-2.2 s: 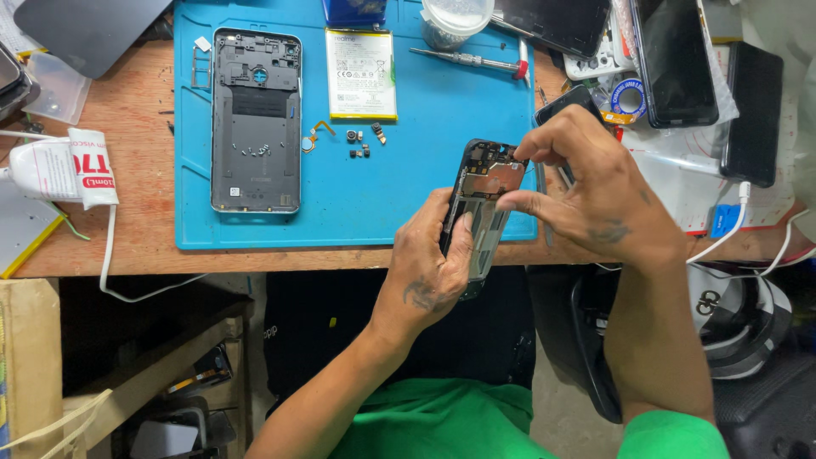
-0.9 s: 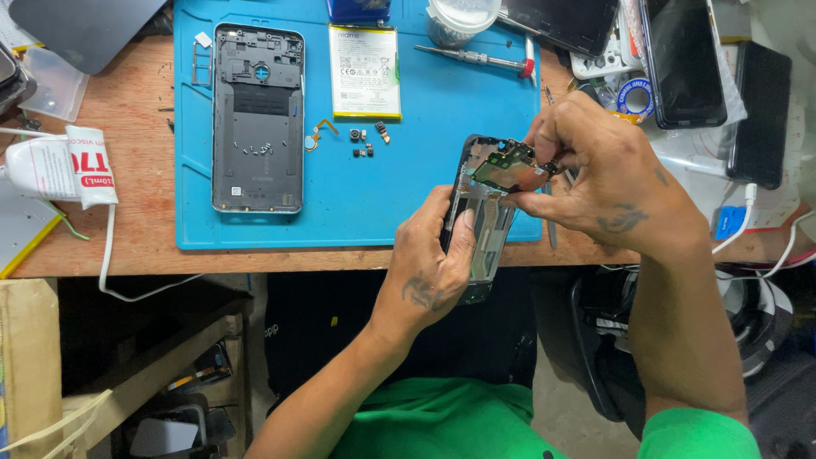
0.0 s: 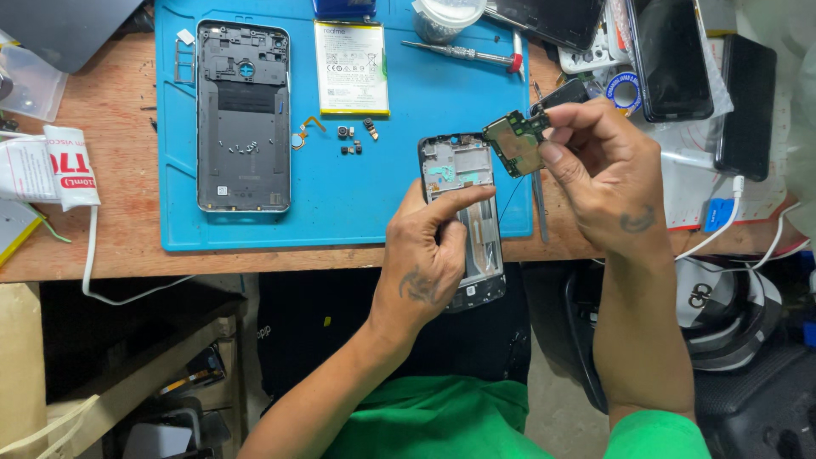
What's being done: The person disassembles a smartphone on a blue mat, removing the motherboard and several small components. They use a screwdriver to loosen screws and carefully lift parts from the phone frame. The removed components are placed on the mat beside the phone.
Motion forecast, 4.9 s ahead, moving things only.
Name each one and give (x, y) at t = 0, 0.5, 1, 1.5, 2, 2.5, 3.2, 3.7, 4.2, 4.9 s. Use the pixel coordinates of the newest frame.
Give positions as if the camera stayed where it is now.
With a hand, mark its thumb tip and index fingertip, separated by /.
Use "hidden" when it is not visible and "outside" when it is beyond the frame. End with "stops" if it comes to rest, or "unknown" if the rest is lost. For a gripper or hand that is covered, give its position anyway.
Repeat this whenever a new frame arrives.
opened phone frame: (464, 222) (471, 220) (475, 217) (475, 218) (473, 230) (458, 249) (458, 249) (456, 248) (454, 247) (456, 241)
copper-shielded motherboard: (516, 142) (509, 162) (499, 170) (510, 172) (561, 98) (433, 85) (432, 82) (424, 86) stops
left hand: (451, 220)/(492, 189) (510, 209)/(497, 200) (490, 221)/(494, 210) (490, 220)/(492, 213) (494, 225)/(494, 217) (480, 252)/(480, 239) (481, 249)/(479, 235) (479, 247)/(476, 235) (475, 239)/(475, 229) (474, 232)/(474, 219)
right hand: (540, 150)/(547, 121) (529, 170)/(540, 149) (521, 177)/(537, 165) (528, 183)/(552, 171) (573, 111)/(602, 94) (450, 67)/(460, 34) (434, 113)/(443, 58) (432, 110)/(437, 57) (535, 163)/(544, 142) outside

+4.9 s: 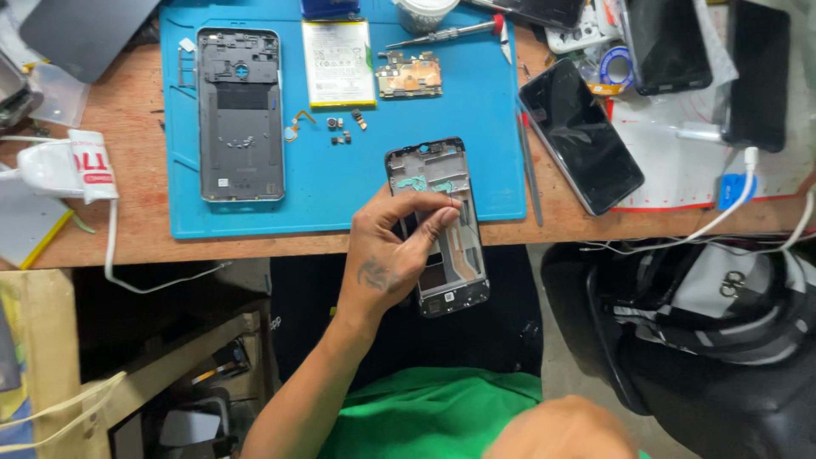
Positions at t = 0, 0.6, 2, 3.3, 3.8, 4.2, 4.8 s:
opened phone frame: (440, 227) (442, 209) (436, 183) (439, 176) (486, 190) (538, 265) (470, 183)
left hand: (457, 218)/(457, 205) (442, 194)/(412, 128) (418, 201)/(407, 161) (423, 185)/(411, 145) (461, 176)/(472, 161) (492, 240)/(524, 251) (439, 206)/(454, 170)
right hand: outside (476, 278)/(494, 238) (491, 217)/(494, 188) (550, 163)/(560, 156) (517, 266)/(539, 244) (583, 306)/(611, 292) (503, 281)/(509, 256)

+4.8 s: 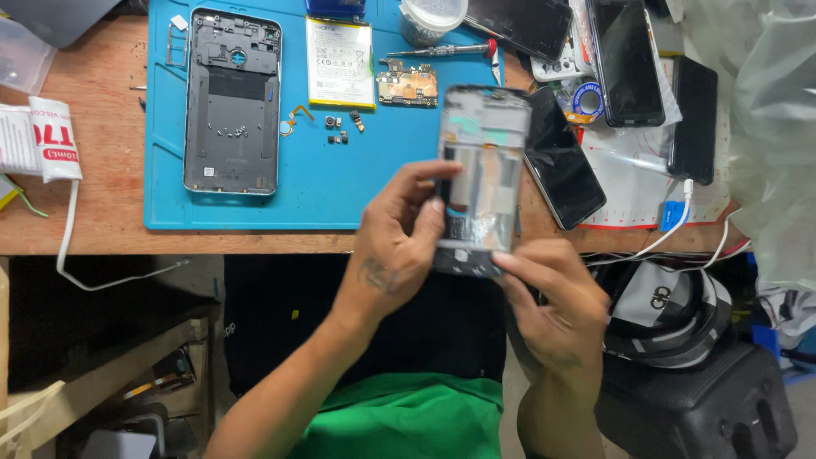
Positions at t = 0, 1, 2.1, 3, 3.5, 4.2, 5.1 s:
opened phone frame: (479, 181) (454, 163) (460, 151) stops
silver screwdriver with red cap: (442, 51) (442, 51) (522, 55) (549, 196) (518, 199) (481, 193) (468, 187)
left hand: (441, 204)/(456, 169) (448, 244)/(430, 165) (451, 249)/(434, 211) (451, 234)/(433, 183) (454, 232)/(432, 188) stops
right hand: (496, 279)/(507, 254) (517, 200)/(528, 179) (559, 80)/(559, 74) (526, 200)/(562, 176) (493, 215)/(579, 162) (460, 212)/(520, 158) (457, 207)/(483, 158)

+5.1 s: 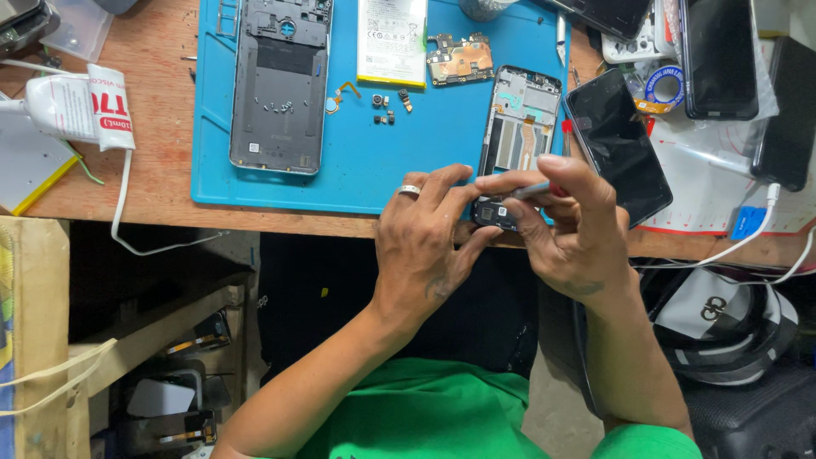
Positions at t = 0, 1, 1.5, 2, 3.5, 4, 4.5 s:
silver screwdriver with red cap: (528, 191) (534, 196) (531, 197) (537, 192) (582, 191) (613, 198) (547, 215)
left hand: (493, 235)/(478, 187) (494, 234)/(479, 186) (493, 234)/(479, 185) (492, 235)/(478, 187) (387, 182)/(381, 169) (282, 155)/(283, 128) (479, 236)/(472, 189)
right hand: (505, 208)/(545, 158) (520, 199)/(547, 169) (522, 198)/(554, 167) (545, 205)/(583, 159) (597, 192)/(663, 169) (623, 195)/(697, 178) (540, 219)/(581, 193)

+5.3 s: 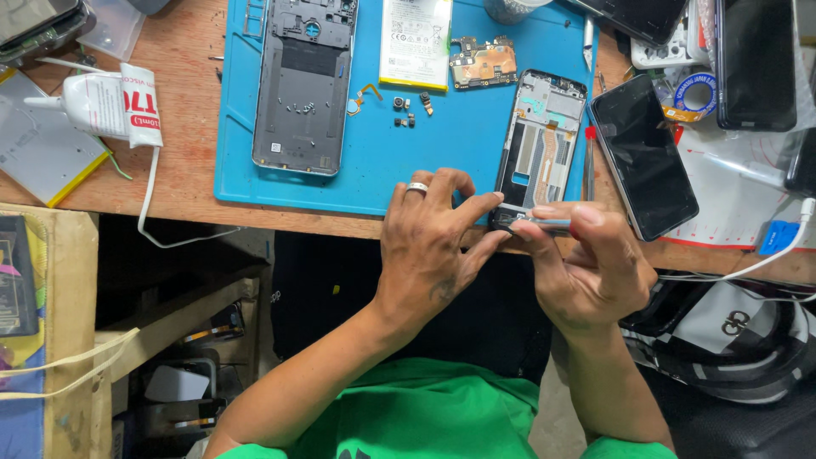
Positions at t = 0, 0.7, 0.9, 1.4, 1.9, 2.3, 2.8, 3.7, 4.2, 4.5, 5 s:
silver screwdriver with red cap: (551, 223) (547, 226) (553, 229) (549, 222) (552, 228) (557, 219) (570, 218) (622, 228) (643, 232) (652, 230) (643, 228)
left hand: (503, 239)/(497, 195) (499, 239)/(491, 196) (499, 236)/(490, 196) (494, 230)/(487, 208) (493, 230)/(486, 207) (491, 230)/(485, 206) (492, 232)/(486, 207) (432, 215)/(440, 199) (282, 151)/(294, 125) outside outside
right hand: (523, 223)/(572, 207) (518, 241)/(573, 210) (538, 227)/(571, 213) (556, 238)/(585, 212) (535, 232)/(593, 205) (533, 224)/(594, 198) (555, 222)/(619, 201) (619, 231)/(715, 216) (650, 230)/(741, 220) (657, 228)/(750, 219) (638, 226)/(722, 220)

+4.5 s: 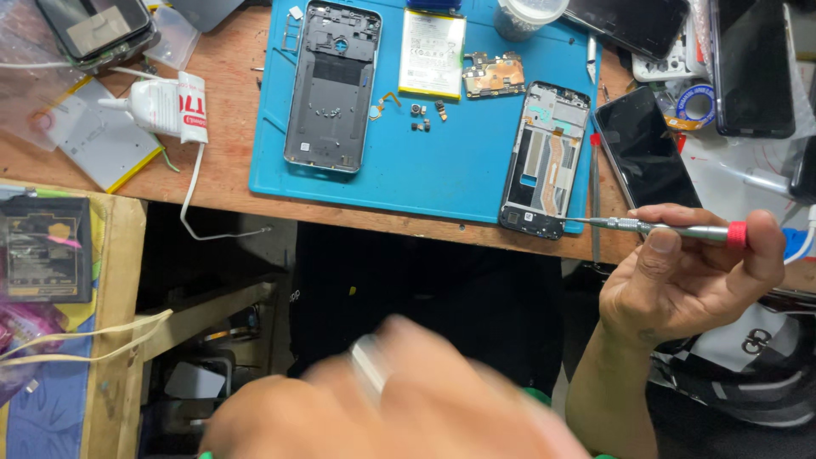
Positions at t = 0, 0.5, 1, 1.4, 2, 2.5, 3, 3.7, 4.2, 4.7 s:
silver screwdriver with red cap: (660, 229) (651, 227) (618, 220) (605, 205) (594, 213) (597, 221) (601, 209) (602, 210) (600, 206) (625, 210)
left hand: (433, 366)/(462, 348) outside (532, 246)/(531, 201) (525, 235)/(528, 204) (524, 233)/(525, 204) (525, 233)/(526, 202) (523, 232)/(525, 195) (522, 232)/(524, 201) stops
right hand: (666, 227)/(755, 217) (646, 225)/(727, 218) (602, 222)/(665, 202) (573, 215)/(638, 188) (568, 218)/(622, 193) (565, 219)/(618, 198) (580, 210)/(631, 186) (582, 215)/(643, 182) (592, 216)/(647, 182) (616, 213)/(683, 196)

